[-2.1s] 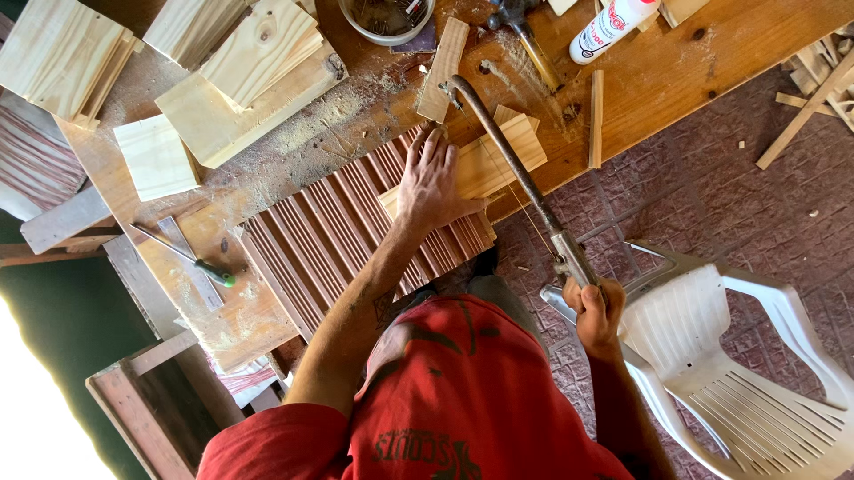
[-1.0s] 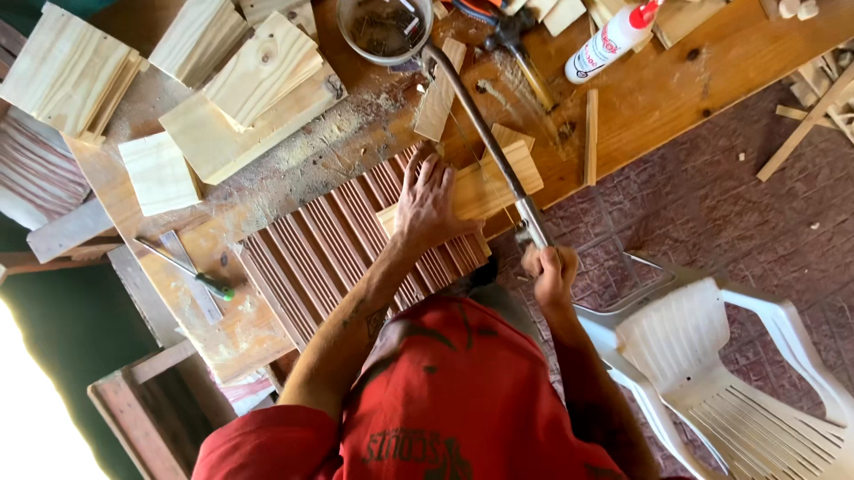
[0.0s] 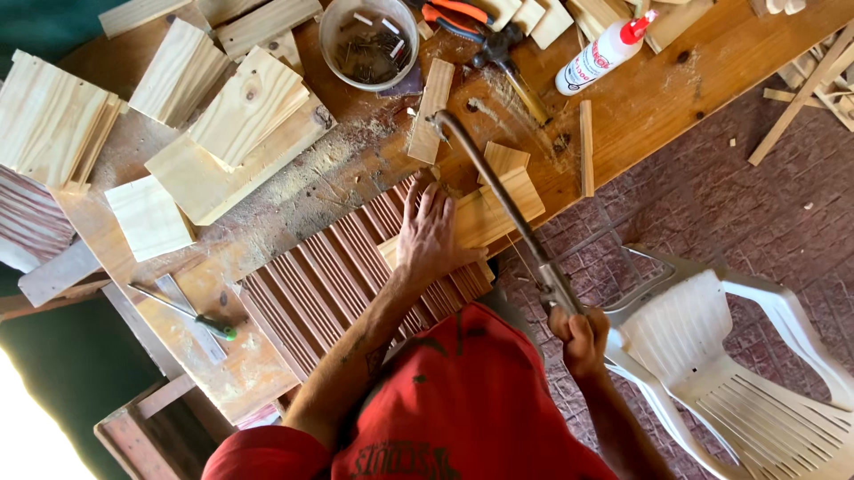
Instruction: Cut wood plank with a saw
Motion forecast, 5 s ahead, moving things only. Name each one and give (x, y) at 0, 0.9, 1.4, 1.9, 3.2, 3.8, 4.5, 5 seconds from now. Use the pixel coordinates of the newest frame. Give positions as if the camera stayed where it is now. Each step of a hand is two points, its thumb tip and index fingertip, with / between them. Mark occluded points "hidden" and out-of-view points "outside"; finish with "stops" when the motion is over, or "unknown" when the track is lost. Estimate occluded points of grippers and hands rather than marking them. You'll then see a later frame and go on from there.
metal hacksaw: (515, 216) (506, 197) (492, 172) (518, 211) (516, 203) (505, 182) (494, 162) (505, 192)
right hand: (552, 289)/(552, 316) (564, 295)/(553, 322) (542, 262)/(538, 293) (564, 302)/(565, 329) (570, 304)/(572, 326) (556, 280)/(557, 304) (554, 261)/(535, 284) (556, 292)/(551, 302)

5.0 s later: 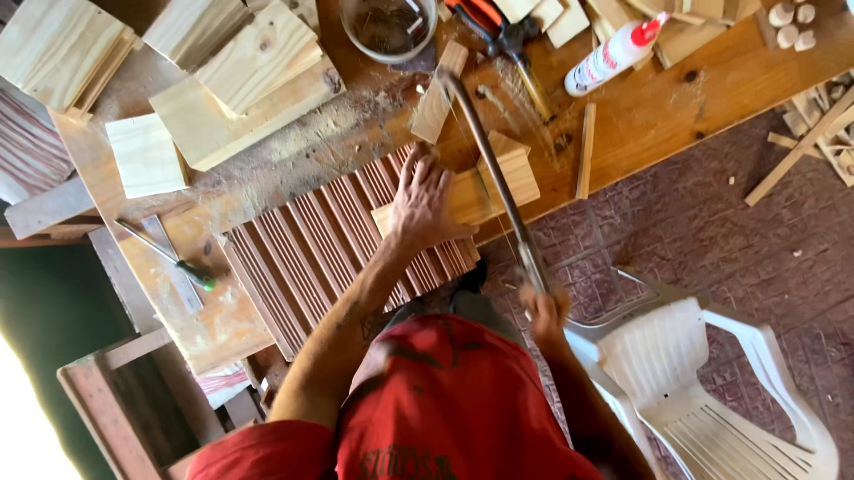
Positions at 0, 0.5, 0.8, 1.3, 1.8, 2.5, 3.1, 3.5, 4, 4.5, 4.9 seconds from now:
metal hacksaw: (502, 184) (511, 199) (508, 195) (504, 162) (498, 157) (518, 205) (497, 152) (498, 152) (508, 179) (515, 193) (510, 185)
right hand: (538, 289)/(531, 298) (549, 307)/(541, 328) (546, 307)/(540, 331) (537, 281)/(523, 300) (533, 276)/(532, 292) (540, 305)/(540, 325) (538, 258)/(528, 283) (531, 262)/(520, 281) (551, 283)/(538, 302) (554, 307)/(542, 328) (544, 302)/(532, 318)

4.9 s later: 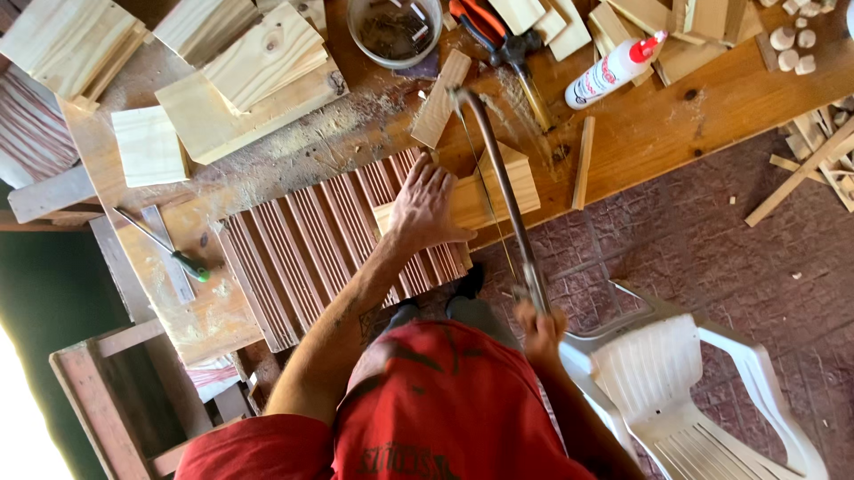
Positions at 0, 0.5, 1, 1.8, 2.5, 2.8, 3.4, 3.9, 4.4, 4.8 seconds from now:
metal hacksaw: (507, 195) (512, 216) (516, 211) (518, 211) (500, 161) (502, 163) (503, 171) (502, 153) (500, 160) (500, 149)
right hand: (536, 312)/(524, 328) (527, 274)/(523, 290) (551, 316)/(542, 336) (554, 320)/(543, 341) (530, 261)/(520, 285) (524, 266)/(517, 291) (524, 289)/(523, 298) (525, 263)/(506, 259) (533, 263)/(524, 290) (538, 300)/(530, 313)

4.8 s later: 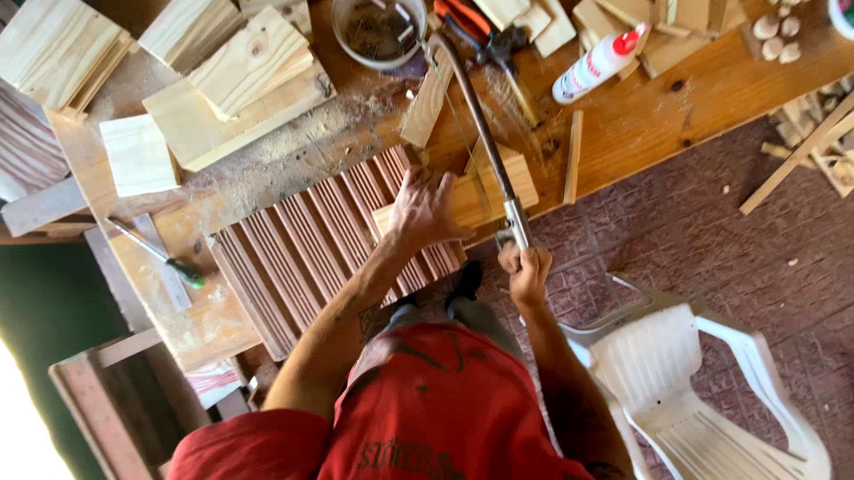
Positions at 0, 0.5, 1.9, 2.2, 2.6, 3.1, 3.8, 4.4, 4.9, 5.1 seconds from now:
metal hacksaw: (490, 147) (485, 151) (507, 198) (483, 146) (480, 134) (479, 151) (504, 179) (476, 130) (484, 165) (487, 167)
pine wood plank: (458, 203) (458, 200) (454, 192) (454, 192) (451, 190) (452, 191) (450, 176) (450, 190) (449, 196) (449, 197)
left hand: (474, 237)/(454, 187) (473, 231)/(451, 183) (468, 226)/(447, 173) (470, 226)/(445, 174) (468, 225)/(444, 174) (465, 230)/(443, 175) (468, 220)/(444, 160) (472, 229)/(444, 172) (465, 227)/(442, 176) (464, 222)/(444, 168)
right hand: (534, 296)/(526, 309) (526, 244)/(520, 267) (552, 308)/(547, 324) (528, 252)/(526, 275) (526, 234)/(508, 260) (523, 254)/(519, 272) (547, 280)/(547, 300) (516, 229)/(508, 260) (518, 279)/(521, 296) (533, 260)/(522, 286)

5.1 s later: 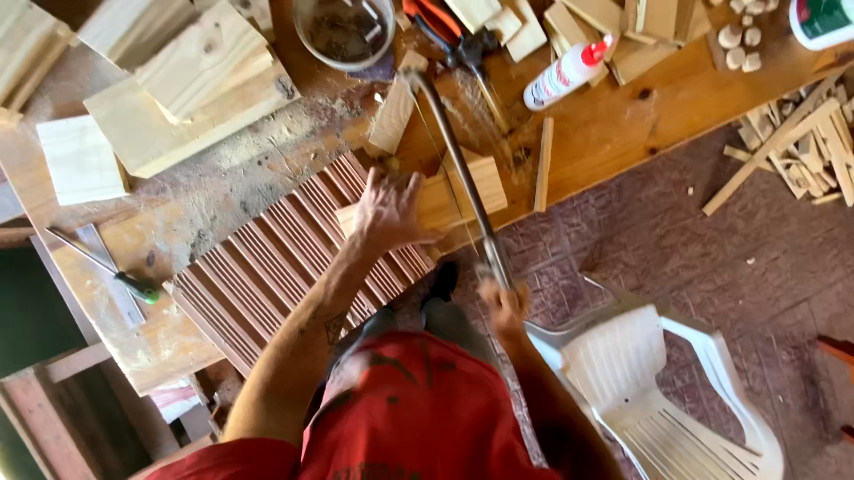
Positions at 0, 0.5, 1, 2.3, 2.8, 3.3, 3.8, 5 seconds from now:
metal hacksaw: (463, 176) (466, 175) (456, 153) (464, 152) (465, 152) (466, 148) (473, 166) (473, 163)
pine wood plank: (424, 205) (422, 200) (423, 197) (427, 202) (434, 210) (434, 208) (442, 221) (438, 223)
left hand: (439, 232)/(420, 176) (438, 237)/(420, 182) (438, 229)/(418, 180) (440, 239)/(424, 180) (447, 244)/(431, 189) (445, 242)/(426, 190) (450, 258)/(432, 200) (452, 259)/(433, 200)
right hand: (507, 272)/(496, 297) (509, 278)/(500, 307) (495, 251)/(494, 277) (492, 254)/(484, 284) (489, 255)/(482, 285) (499, 246)/(485, 277) (499, 272)/(489, 303) (503, 270)/(488, 299)

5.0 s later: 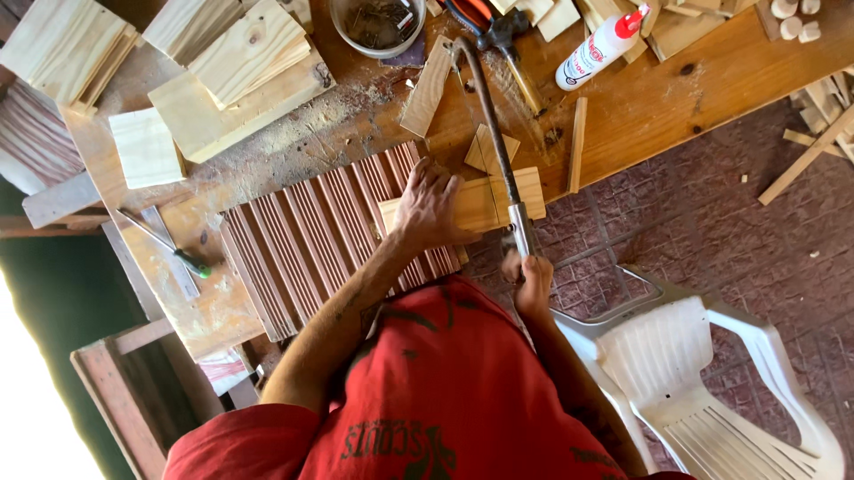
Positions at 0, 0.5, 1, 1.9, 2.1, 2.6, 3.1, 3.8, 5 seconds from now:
metal hacksaw: (498, 147) (512, 207) (497, 159) (471, 159) (471, 158) (470, 167) (477, 167) (480, 159) (481, 169)
pine wood plank: (464, 208) (465, 208) (469, 213) (451, 209) (454, 209) (453, 202) (457, 209) (452, 207) (448, 202)
left hand: (478, 242)/(459, 185) (472, 245)/(460, 185) (477, 245)/(461, 192) (465, 240)/(445, 188) (460, 243)/(445, 189) (477, 232)/(457, 193) (473, 239)/(456, 199) (475, 231)/(454, 189) (474, 232)/(447, 193)
right hand: (529, 252)/(515, 282) (546, 315)/(543, 345) (522, 254)/(521, 292) (507, 253)/(505, 283) (510, 256)/(505, 285) (497, 266)/(489, 293) (511, 268)/(501, 293) (511, 253)/(509, 281) (523, 262)/(527, 286)

